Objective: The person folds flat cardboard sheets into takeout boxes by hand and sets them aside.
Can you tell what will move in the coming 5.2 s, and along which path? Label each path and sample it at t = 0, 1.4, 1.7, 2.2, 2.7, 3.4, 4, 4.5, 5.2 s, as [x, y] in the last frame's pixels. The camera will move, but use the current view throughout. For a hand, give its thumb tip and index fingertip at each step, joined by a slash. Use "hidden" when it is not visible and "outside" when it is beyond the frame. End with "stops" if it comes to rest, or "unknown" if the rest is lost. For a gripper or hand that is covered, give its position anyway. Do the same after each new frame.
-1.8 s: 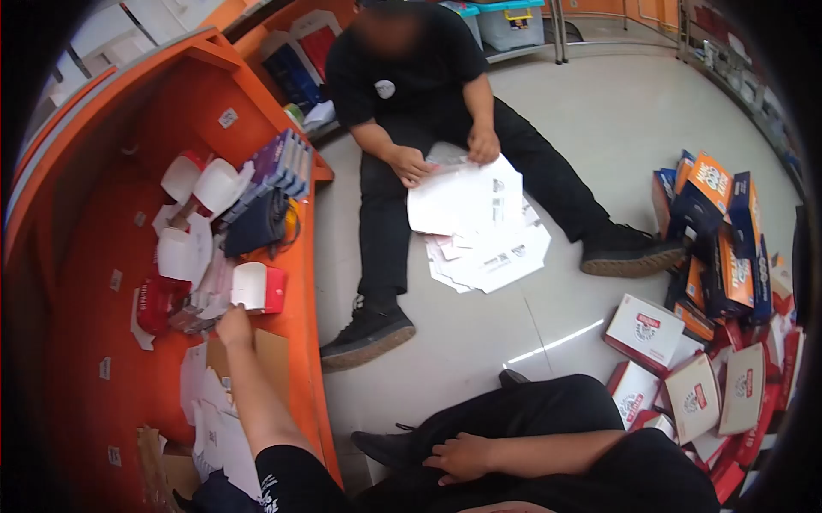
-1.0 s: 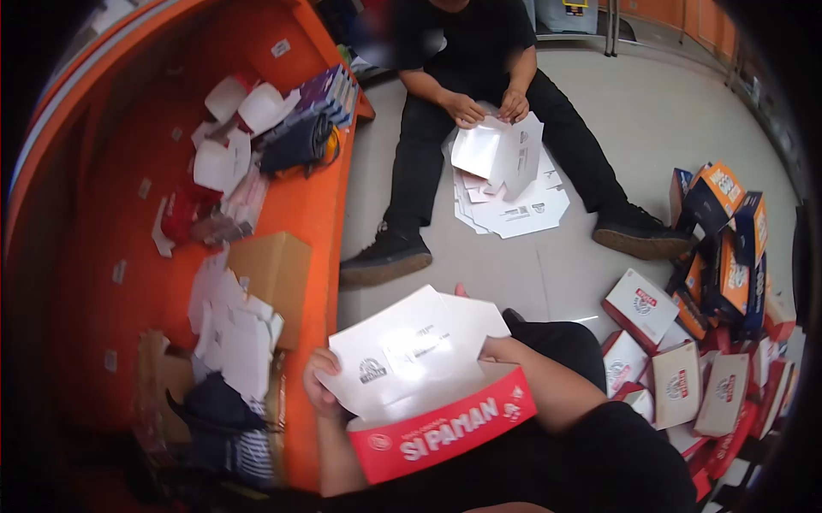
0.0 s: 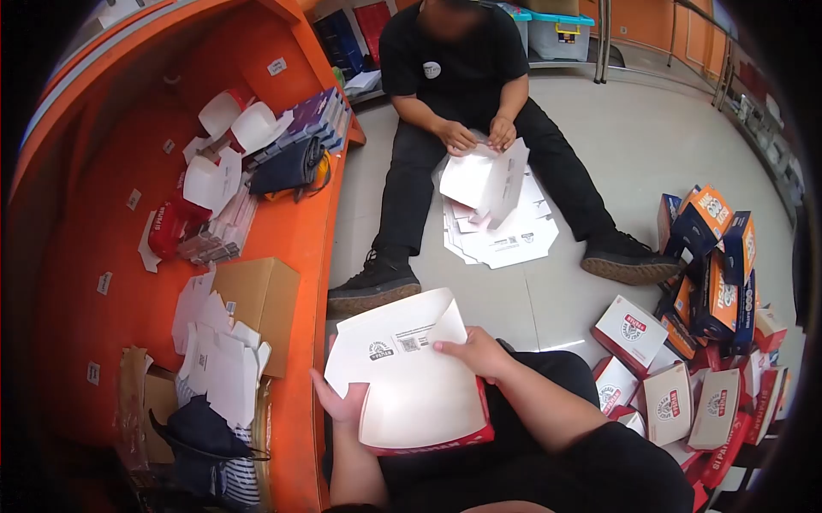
red and white Si Paman takeout box: [414, 376] [437, 408] [467, 464] [562, 512] [576, 494] [582, 503] [574, 505] [565, 478] [565, 471]
left hand: [314, 366]/[340, 334] [356, 372]/[362, 358] [368, 437]/[369, 423] [503, 477]/[522, 479] [541, 485]/[559, 483] [546, 488]/[543, 480] [527, 481]/[529, 469] [479, 483]/[504, 478] [505, 485]/[516, 465]
right hand: [435, 346]/[435, 344] [464, 348]/[451, 347] [499, 415]/[484, 392] [638, 455]/[634, 461] [643, 447]/[628, 436] [627, 469]/[629, 453] [606, 473]/[616, 465] [626, 476]/[614, 470] [607, 470]/[620, 433]

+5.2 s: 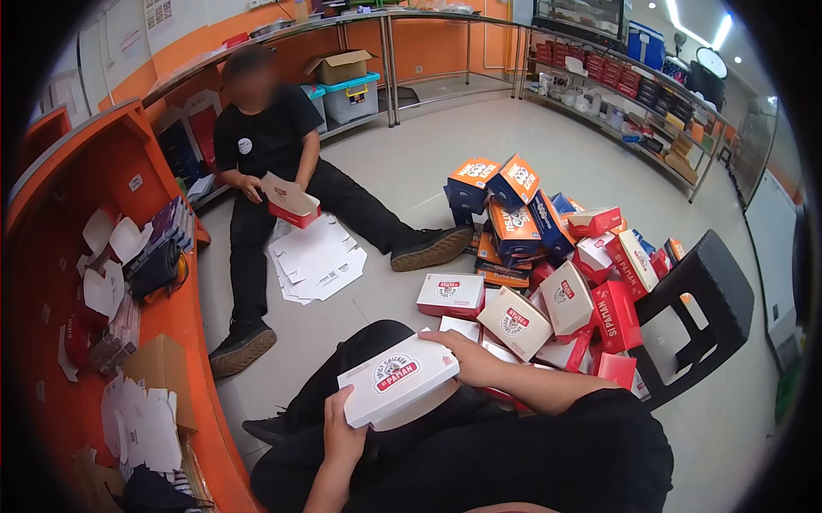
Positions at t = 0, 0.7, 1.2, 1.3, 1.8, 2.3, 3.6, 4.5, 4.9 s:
red and white Si Paman takeout box: [399, 381] [397, 373] [371, 382] [365, 377] [362, 374] [319, 356] [343, 384] [535, 282] [535, 282]
left hand: [367, 417]/[352, 387] [380, 413]/[344, 380] [388, 424]/[354, 381] [386, 420]/[353, 383] [355, 395]/[328, 367] [295, 404]/[267, 379] [293, 426]/[274, 395] [287, 412]/[287, 408] [285, 413]/[284, 407]
right hand: [437, 365]/[424, 334] [433, 393]/[425, 342] [393, 423]/[365, 377] [382, 422]/[347, 380] [363, 413]/[335, 376] [368, 351]/[365, 305] [379, 386]/[362, 350] [478, 248]/[458, 248] [291, 250]/[289, 243]

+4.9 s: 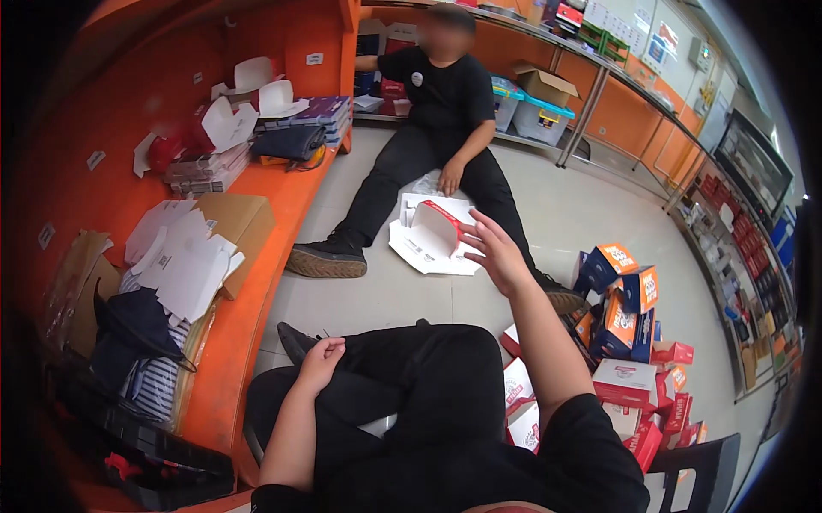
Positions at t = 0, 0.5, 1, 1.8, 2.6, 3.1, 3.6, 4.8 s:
stack of red box blanks: hidden hidden hidden [400, 79] [400, 79] [390, 269] [383, 295] [372, 293]
left hand: [343, 348]/[344, 342] [335, 334]/[341, 333] [334, 330]/[340, 330] [333, 331]/[339, 331] [330, 329]/[335, 326] [331, 328]/[335, 327] [331, 329]/[335, 328] [354, 338]/[357, 333]
right hand: [479, 223]/[471, 213] [459, 180]/[441, 182] [444, 243]/[445, 248] [437, 240]/[428, 244] [463, 237]/[457, 241] [422, 266]/[431, 248] [421, 275]/[421, 270] [398, 278]/[396, 277]

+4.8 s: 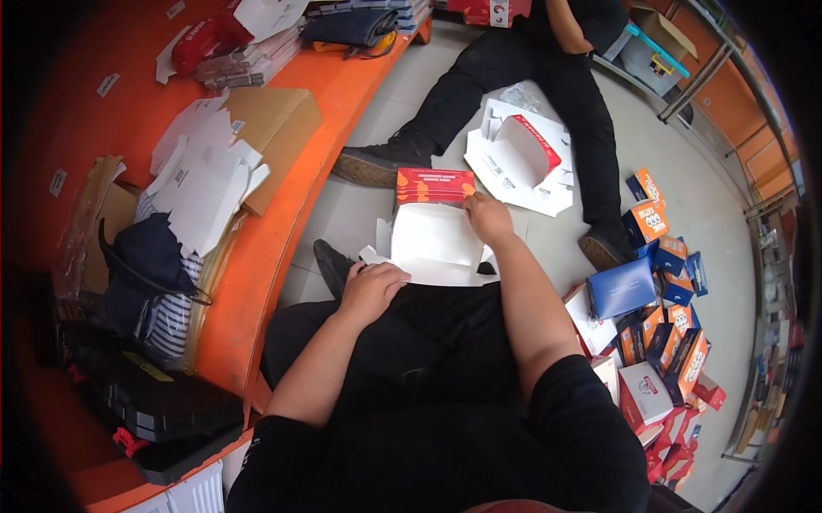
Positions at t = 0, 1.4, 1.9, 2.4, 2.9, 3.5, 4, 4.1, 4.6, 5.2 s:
stack of red box blanks: [434, 233] hidden hidden hidden hidden hidden hidden hidden [416, 218] [416, 218]
red and green Ayam Bang Dava box: [434, 231] [428, 212] [414, 262] [401, 261] [406, 279] [423, 292] [431, 287] [430, 286] [428, 287] [444, 280]
red and green unfolded box blank: hidden [430, 205] hidden hidden hidden [428, 294] hidden hidden hidden hidden
left hand: [401, 286]/[405, 279] [365, 277]/[384, 272] [333, 299]/[350, 287] [357, 311]/[369, 301] [378, 308]/[359, 289] [377, 251]/[370, 207] [376, 280]/[370, 222] [371, 286]/[365, 225] [366, 292]/[354, 241] [400, 257]/[383, 232]
right hand: [471, 211]/[468, 208] [489, 174]/[487, 163] [475, 172]/[464, 178] [429, 214]/[419, 208] [416, 217]/[411, 212] [416, 242]/[419, 239] [416, 247]/[416, 244] [416, 249]/[416, 246] [405, 254]/[398, 249] [440, 226]/[447, 228]

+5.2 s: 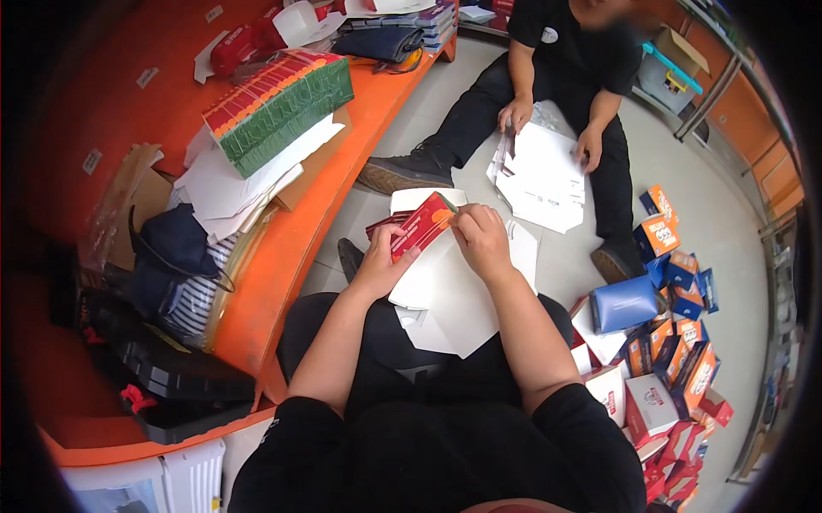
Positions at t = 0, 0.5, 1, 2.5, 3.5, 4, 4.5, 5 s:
red and green Ayam Bang Dava box: [456, 273] [440, 289] [451, 294] [457, 283] [430, 128] [311, 174] [354, 205] [361, 266]
red and green unfolded box blank: hidden [405, 292] [405, 291] [345, 278] [173, 206] stops
left hand: [417, 251]/[403, 229] [416, 250]/[415, 224] [422, 260]/[413, 220] [340, 237]/[331, 216] [306, 244]/[246, 217] [261, 232]/[277, 218] [303, 245]/[324, 236] [293, 259]/[315, 247]
right hand: [454, 223]/[460, 224] [434, 255]/[437, 252] [453, 260]/[451, 255] [473, 252]/[477, 245] [490, 188]/[491, 164] [396, 288]/[427, 206] [380, 293]/[367, 280] [493, 210]/[443, 198]

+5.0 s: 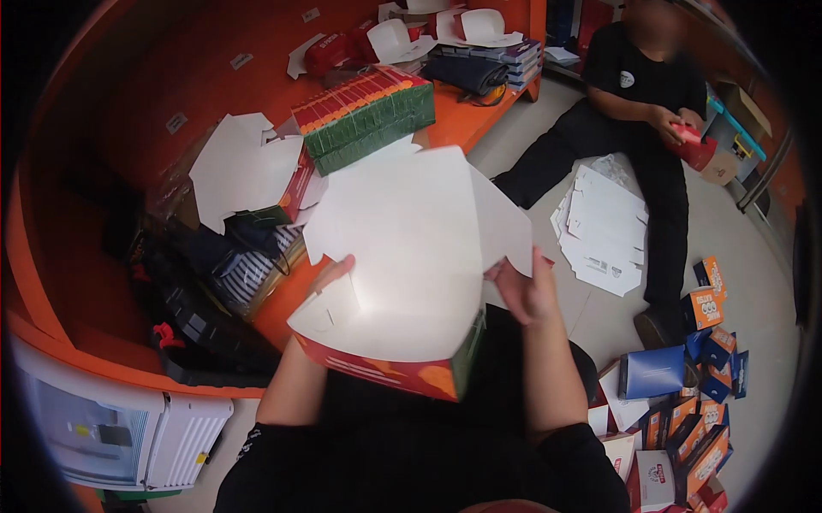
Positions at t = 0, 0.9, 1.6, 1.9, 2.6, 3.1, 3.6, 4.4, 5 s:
red and green Ayam Bang Dava box: [408, 276] [417, 308] [327, 355] [320, 388] [313, 411] [303, 402] [328, 387] [328, 384] [325, 390]
left hand: [350, 256]/[373, 251] [377, 278]/[371, 244] [273, 317]/[273, 300] [273, 354]/[274, 345] [275, 388]/[280, 379] [270, 383]/[270, 374] [280, 403]/[284, 385] [302, 395]/[283, 366] [298, 401]/[281, 367]
right hand: [537, 249]/[495, 230] [467, 276]/[456, 268] [362, 318]/[361, 291] [354, 334]/[343, 324] [350, 364]/[353, 355] [328, 366]/[310, 355] [408, 376]/[371, 371] [383, 401]/[365, 365] [371, 413]/[367, 363]

